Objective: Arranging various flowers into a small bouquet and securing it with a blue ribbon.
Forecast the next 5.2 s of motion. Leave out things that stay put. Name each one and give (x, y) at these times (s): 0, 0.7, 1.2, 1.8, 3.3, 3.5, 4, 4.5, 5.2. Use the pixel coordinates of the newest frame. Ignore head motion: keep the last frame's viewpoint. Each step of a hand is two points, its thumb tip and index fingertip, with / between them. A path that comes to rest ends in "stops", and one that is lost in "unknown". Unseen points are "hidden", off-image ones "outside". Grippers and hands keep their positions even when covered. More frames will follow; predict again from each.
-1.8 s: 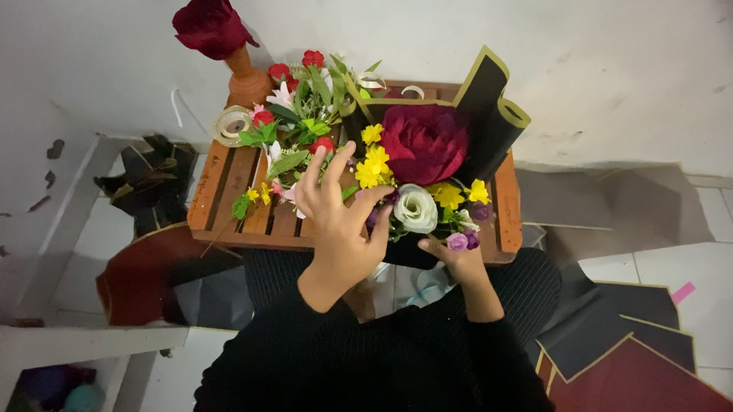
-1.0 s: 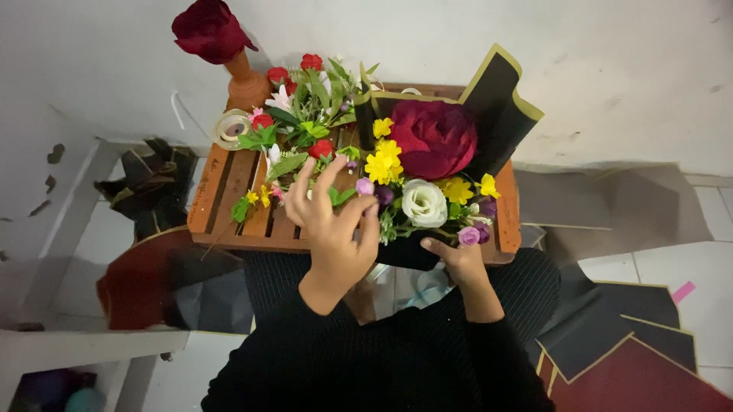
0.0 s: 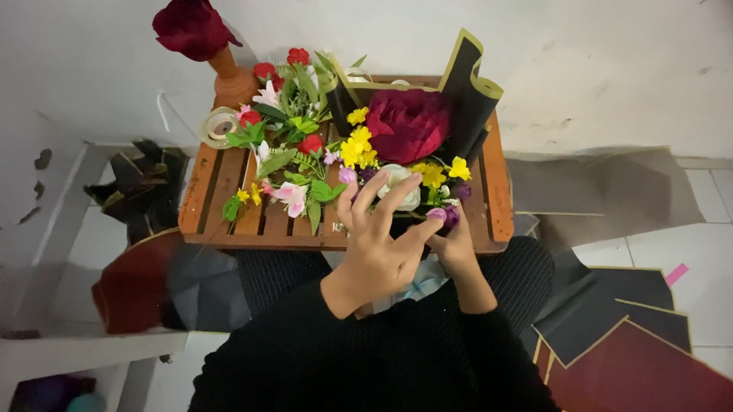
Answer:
flower bouquet in black gold-edged wrap: (408, 162) (403, 160) (397, 160) (395, 161) (397, 164) (403, 165) (396, 162) (402, 167) (383, 160)
left hand: (427, 220)/(441, 225) (426, 216)/(423, 221) (427, 210)/(440, 229) (417, 204)/(429, 211) (384, 228)/(372, 217) (390, 231)/(370, 215) (390, 228)/(366, 204) (378, 233)/(365, 203) (386, 225)/(357, 190)
right hand: (414, 224)/(441, 219) (412, 232)/(429, 197) (412, 235)/(435, 190) (406, 238)/(432, 189) (434, 198)/(437, 191) (440, 184)/(437, 182) (440, 192)/(437, 191) (437, 187)/(438, 185) (432, 215)/(428, 198)

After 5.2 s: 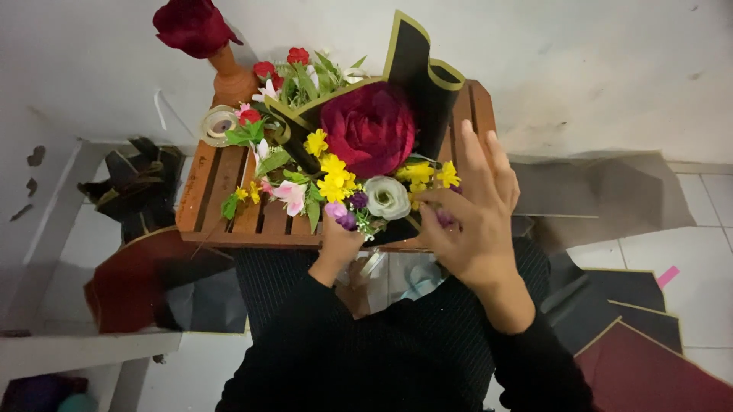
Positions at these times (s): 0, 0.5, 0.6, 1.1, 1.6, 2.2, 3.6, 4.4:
flower bouquet in black gold-edged wrap: (376, 160) (382, 165) (389, 167) (383, 166) (391, 172) (390, 171) (402, 176) (401, 177)
left hand: (378, 224)/(350, 189) (381, 226)/(348, 192) (381, 226)/(348, 192) (373, 224)/(349, 200) (357, 225)/(348, 201) (358, 228)/(355, 196) (377, 224)/(373, 197) (370, 228)/(353, 208)
right hand: (422, 212)/(417, 195) (441, 191)/(457, 185) (447, 193)/(452, 187) (435, 202)/(464, 178) (452, 185)/(468, 170) (453, 181)/(457, 175) (396, 212)/(381, 221) (449, 200)/(446, 187)

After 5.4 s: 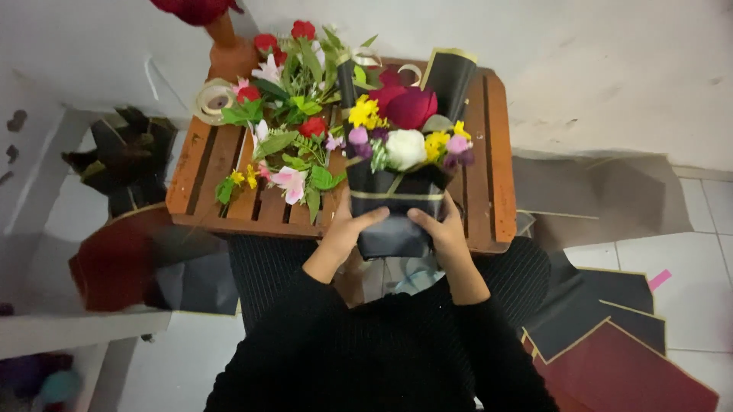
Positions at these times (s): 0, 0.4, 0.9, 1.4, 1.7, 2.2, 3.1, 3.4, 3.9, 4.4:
flower bouquet in black gold-edged wrap: (401, 162) (400, 165) (403, 161) (432, 167) (405, 168) (353, 159) (403, 160) (364, 124) (401, 165) (401, 165)
light blue ribbon: (417, 278) (417, 278) (417, 278) (417, 278) (417, 278) (417, 278) (417, 278) (417, 278) (417, 278) (413, 261)
cream satin ribbon: (410, 72) (410, 72) (410, 72) (410, 72) (410, 72) (410, 72) (497, 93) (376, 40) stops
left hand: (391, 213)/(367, 180) (384, 199)/(362, 187) (379, 187)/(349, 186) (365, 204)/(355, 185) (387, 214)/(368, 190) (348, 208)/(330, 182) (404, 208)/(375, 174) (369, 161)/(340, 151) (350, 183)/(348, 178) (404, 226)/(406, 227)
right hand: (405, 211)/(428, 181) (406, 200)/(417, 195) (415, 188)/(425, 181) (437, 202)/(450, 188) (403, 205)/(420, 191) (421, 109)/(422, 100) (501, 133)/(500, 125) (498, 110)/(500, 92) (532, 162)/(524, 161) (545, 177)/(538, 175)

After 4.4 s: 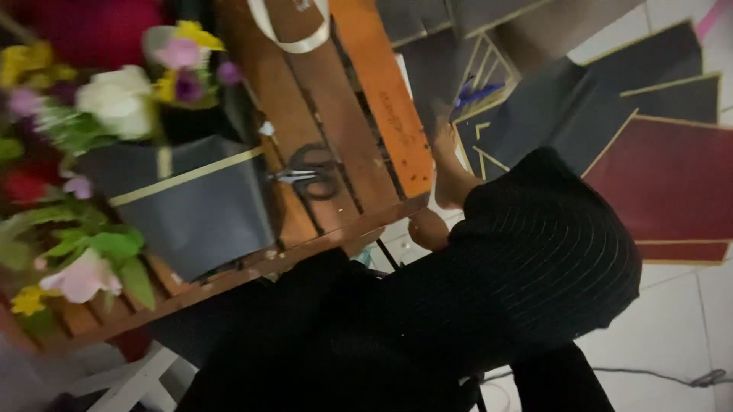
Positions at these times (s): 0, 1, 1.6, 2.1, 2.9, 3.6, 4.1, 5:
light blue ribbon: (387, 265) (380, 228) (339, 268) (340, 249) (367, 251) (323, 262) (317, 266) (373, 209)
left hand: (383, 229)/(385, 228) (361, 236)/(368, 241) (348, 271)/(350, 276) (257, 242)/(263, 251) (188, 266)/(191, 270) (209, 247)/(217, 245) (353, 275)/(362, 253) (326, 210)/(327, 216)
right hand: (528, 164)/(520, 163) (560, 184)/(556, 183) (411, 237)/(387, 221) (427, 238)/(428, 255) (553, 236)/(559, 237) (401, 270)/(397, 261) (399, 256)/(389, 249) (424, 196)/(422, 206)

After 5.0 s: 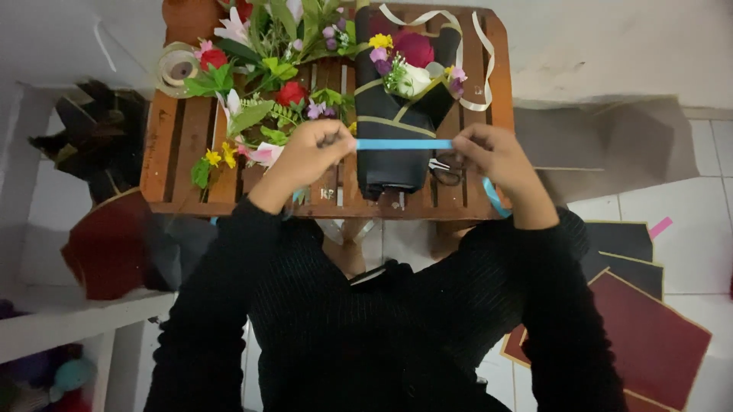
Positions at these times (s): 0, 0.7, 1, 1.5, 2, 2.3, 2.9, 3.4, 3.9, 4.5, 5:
flower bouquet in black gold-edged wrap: (401, 109) (401, 109) (396, 94) (400, 95) (397, 93) (397, 94) (399, 95) (394, 108) (403, 135) stops
light blue ribbon: (403, 144) (392, 141) (392, 124) (396, 115) (394, 109) (395, 110) (396, 109) (386, 134) (403, 165) (396, 170) (399, 174)
left hand: (352, 144)/(353, 152) (346, 143)/(354, 148) (341, 139)/(351, 142) (349, 141)/(352, 149) (371, 153)/(371, 139) (366, 155)/(371, 147) (368, 178)/(375, 165) (340, 162)/(344, 159) (300, 140)/(297, 154) (299, 130)/(303, 149) (304, 135)/(310, 149)
right hand: (455, 137)/(452, 149) (435, 148)/(429, 153) (436, 141)/(427, 144) (410, 157)/(400, 160) (402, 158)/(400, 157) (402, 159)/(392, 155) (386, 170)/(390, 144) (430, 169)/(423, 162) (456, 167)/(453, 163) (454, 230)/(436, 226) (460, 226)/(453, 235)

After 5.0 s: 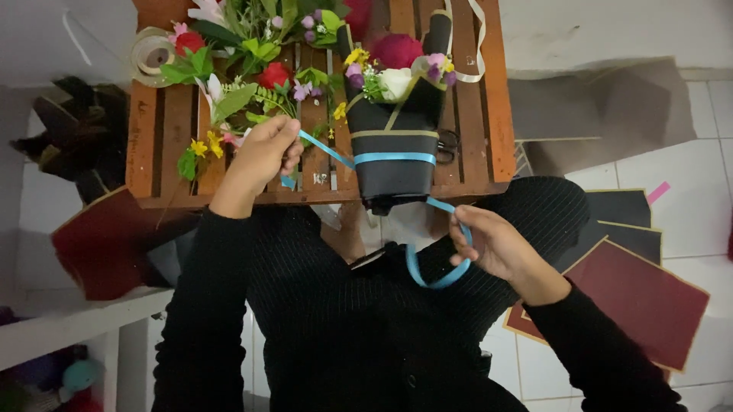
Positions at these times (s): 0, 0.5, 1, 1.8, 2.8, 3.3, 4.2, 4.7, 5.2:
light blue ribbon: (394, 157) (396, 157) (397, 159) (400, 148) (398, 152) (403, 154) (403, 140) (400, 149) (407, 149)
left hand: (293, 121)/(300, 135) (278, 127)/(281, 140) (329, 159)/(347, 150) (357, 157)/(358, 128) (266, 146)/(272, 150) (351, 161)/(357, 144) (346, 152)/(351, 143) (249, 141)/(259, 141) (200, 94)/(223, 72)
right hand: (459, 208)/(451, 218) (516, 155)/(506, 167) (450, 171)/(442, 152) (444, 154)/(443, 141) (532, 133)/(534, 141) (469, 140)/(474, 142) (448, 137)/(454, 116) (544, 91)/(550, 78) (628, 49)/(629, 9)

